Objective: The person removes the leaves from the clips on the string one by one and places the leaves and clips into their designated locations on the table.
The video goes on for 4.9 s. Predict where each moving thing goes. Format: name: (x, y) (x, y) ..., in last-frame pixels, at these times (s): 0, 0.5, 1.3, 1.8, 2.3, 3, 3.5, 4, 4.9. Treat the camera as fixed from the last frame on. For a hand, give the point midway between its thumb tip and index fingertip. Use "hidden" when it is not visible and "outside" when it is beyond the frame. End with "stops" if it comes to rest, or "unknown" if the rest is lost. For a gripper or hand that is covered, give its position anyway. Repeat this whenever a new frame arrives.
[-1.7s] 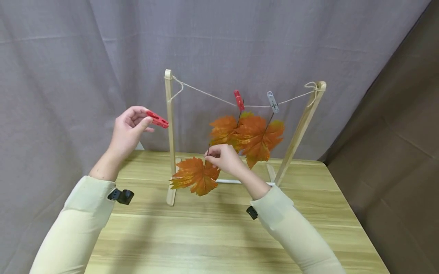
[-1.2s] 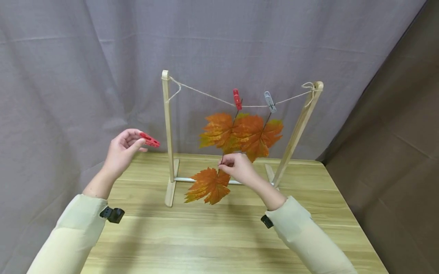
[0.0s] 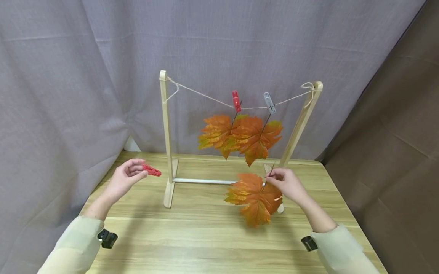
red clothespin: (152, 170) (154, 181) (154, 201) (154, 210) stops
orange maple leaf: (255, 198) (275, 205) (293, 216) (295, 224) (294, 228) stops
left hand: (156, 168) (158, 182) (158, 202) (159, 213) (158, 213) (153, 196) (155, 174) (167, 156) (195, 122)
right hand: (273, 178) (293, 185) (314, 200) (316, 210) (319, 214) (319, 206) (312, 187) (300, 167) (270, 139)

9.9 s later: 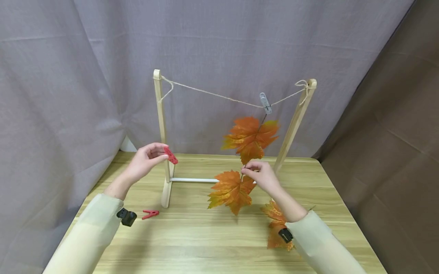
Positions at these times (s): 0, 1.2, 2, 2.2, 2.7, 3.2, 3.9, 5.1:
red clothespin: (171, 156) (150, 179) (149, 194) (149, 195) (148, 198) stops
orange maple leaf: (232, 191) (287, 206) (293, 220) (292, 223) (292, 226) stops
left hand: (176, 152) (154, 179) (153, 194) (154, 195) (151, 197) (149, 185) (160, 154) (208, 119)
right hand: (249, 170) (304, 185) (311, 201) (312, 204) (315, 207) (315, 198) (305, 168) (284, 136)

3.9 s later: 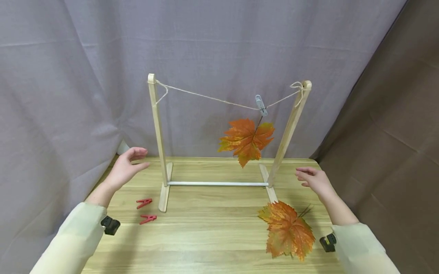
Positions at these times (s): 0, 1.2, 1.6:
left hand: (157, 157) (204, 122) unknown
right hand: (302, 169) (280, 138) unknown

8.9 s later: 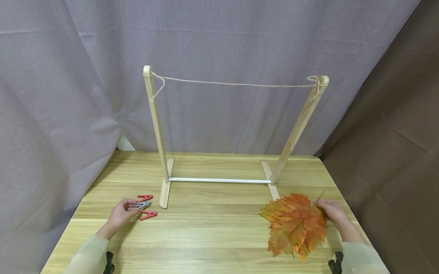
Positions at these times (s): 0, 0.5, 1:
left hand: (147, 207) (143, 205) (138, 189)

